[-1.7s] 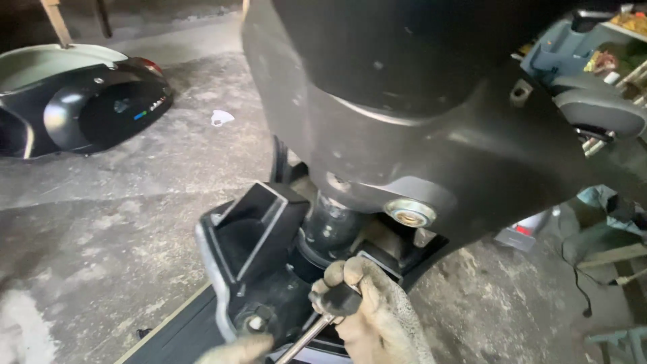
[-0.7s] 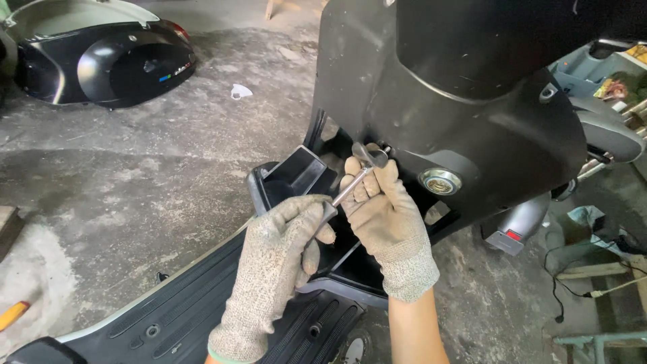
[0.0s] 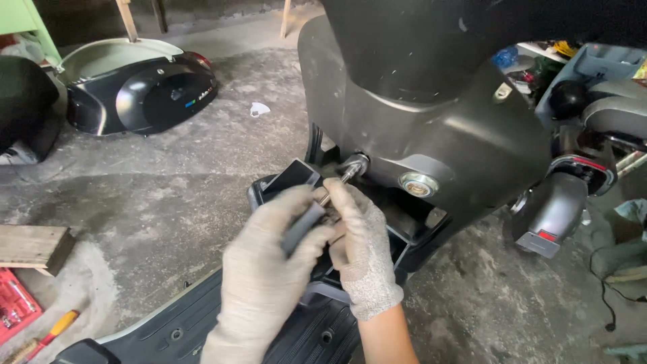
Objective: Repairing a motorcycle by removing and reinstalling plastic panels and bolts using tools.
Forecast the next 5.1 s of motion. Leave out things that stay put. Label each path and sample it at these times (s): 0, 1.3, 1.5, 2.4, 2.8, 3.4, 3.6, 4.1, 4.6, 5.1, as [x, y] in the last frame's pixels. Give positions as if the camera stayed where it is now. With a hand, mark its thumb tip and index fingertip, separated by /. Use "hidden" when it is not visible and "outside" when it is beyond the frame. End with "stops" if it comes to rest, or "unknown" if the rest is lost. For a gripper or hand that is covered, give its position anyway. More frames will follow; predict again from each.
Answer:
socket driver with dark handle: [319, 206] [318, 221] [311, 225] [310, 218] [303, 218] [300, 240] [302, 239] [310, 231] [320, 225] [322, 222]
small black plastic bag hook: [357, 164] [357, 164] [357, 164] [357, 164] [357, 164] [339, 171] [339, 169] [341, 174] [349, 174] [352, 171]
left hand: [323, 227]/[308, 193] [285, 249]/[299, 251] [301, 248]/[300, 242] [298, 245]/[295, 222] [292, 243]/[289, 233] [287, 235]/[293, 281] [285, 234]/[303, 269] [300, 234]/[308, 253] [316, 236]/[324, 244] [327, 236]/[314, 261]
right hand: [341, 185]/[327, 184] [340, 183]/[320, 179] [336, 185]/[315, 182] [336, 190]/[320, 189] [345, 188]/[321, 186] [362, 179]/[330, 165] [360, 179]/[331, 165] [363, 183]/[330, 174] [369, 184]/[337, 174] [372, 181]/[339, 164]

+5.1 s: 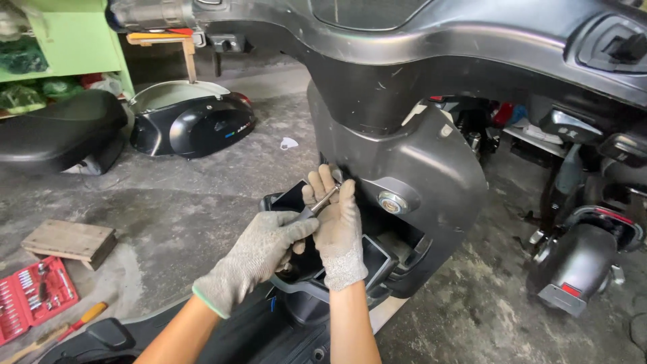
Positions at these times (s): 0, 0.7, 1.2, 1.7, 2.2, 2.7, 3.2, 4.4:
left hand: [312, 223]/[301, 244] [314, 226]/[309, 222] [307, 226]/[293, 220] [306, 226]/[296, 221] [312, 222]/[305, 224] [314, 220]/[315, 223] [304, 220]/[310, 208] [311, 222]/[306, 204]
right hand: [356, 185]/[333, 172] [352, 189]/[333, 174] [352, 190]/[337, 176] [348, 186]/[332, 174] [346, 183]/[329, 174] [344, 184]/[329, 172] [344, 182]/[328, 172] [344, 178]/[331, 170]

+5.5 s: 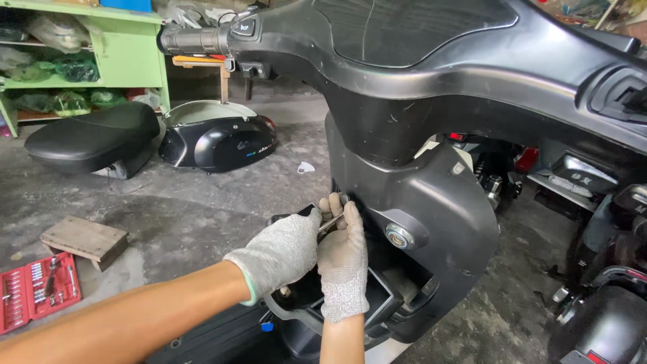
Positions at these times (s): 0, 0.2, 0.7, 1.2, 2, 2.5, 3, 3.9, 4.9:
socket driver with dark handle: [321, 229] [328, 226] [322, 225] [312, 235] [117, 342] [147, 343] [177, 299] [250, 238] [267, 302]
small black plastic bag hook: [344, 198] [347, 199] [344, 196] [333, 199] [309, 206] stops
left hand: [310, 252]/[313, 232] [314, 237]/[310, 228] [320, 245]/[326, 240] [299, 248]/[294, 249] [104, 350]/[108, 338] [137, 356]/[148, 343] [190, 299]/[180, 313] [258, 239]/[266, 243] [293, 284]/[305, 277]
right hand: [354, 206]/[343, 201] [356, 204]/[341, 200] [355, 204]/[337, 196] [343, 231]/[329, 218] outside/[188, 354] outside/[181, 349] [169, 363]/[176, 352] [336, 256]/[338, 251] [333, 237]/[335, 225]

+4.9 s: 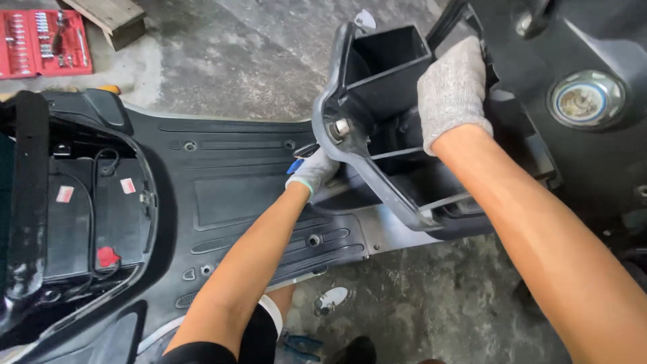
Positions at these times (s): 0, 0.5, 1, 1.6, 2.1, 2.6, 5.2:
socket driver with dark handle: [305, 151] [323, 145] [342, 139] [323, 148] [322, 153] [322, 149] [412, 198]
left hand: [338, 143]/[352, 142] [352, 148]/[353, 148] [340, 146]/[349, 135] [326, 150]/[336, 145] [326, 154]/[332, 153] [328, 151]/[332, 150] [382, 212]/[400, 197]
right hand: [441, 103]/[448, 90] [452, 112]/[459, 108] unknown

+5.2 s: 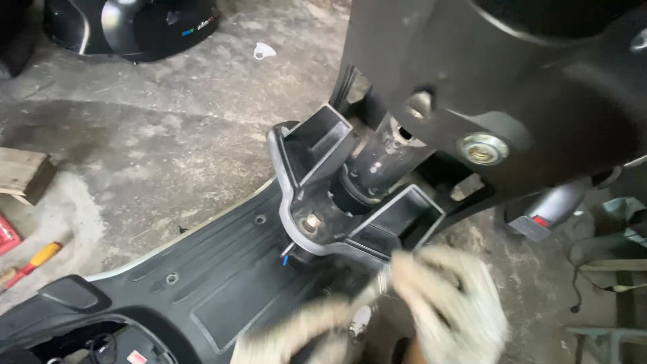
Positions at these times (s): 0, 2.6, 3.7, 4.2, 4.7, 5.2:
socket driver with dark handle: [359, 300] [348, 145] [351, 140] [360, 141] stops
left hand: [338, 337]/[347, 312] [345, 158]/[342, 149] [346, 152]/[343, 152] [356, 151]/[352, 149] [357, 150]/[354, 144] [357, 147]/[353, 150]
right hand: [393, 276]/[405, 257] outside [570, 113]/[645, 109] outside outside outside

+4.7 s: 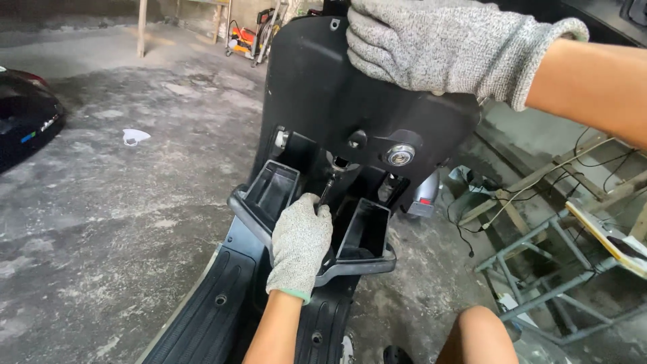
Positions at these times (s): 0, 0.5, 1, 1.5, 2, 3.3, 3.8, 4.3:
socket driver with dark handle: [323, 196] [321, 195] [318, 194] [315, 190] [308, 199] [335, 201] [339, 193] [337, 188]
left hand: [325, 206]/[317, 201] [324, 204]/[318, 205] [321, 204]/[316, 203] [317, 207]/[308, 201] [310, 205]/[303, 199] [338, 207]/[333, 222] [345, 206]/[339, 210] [326, 210]/[325, 194]
right hand: [396, 39]/[360, 20] [393, 28]/[367, 1] [393, 8]/[376, 23] [376, 124]/[371, 107] [319, 195]/[313, 193] unknown

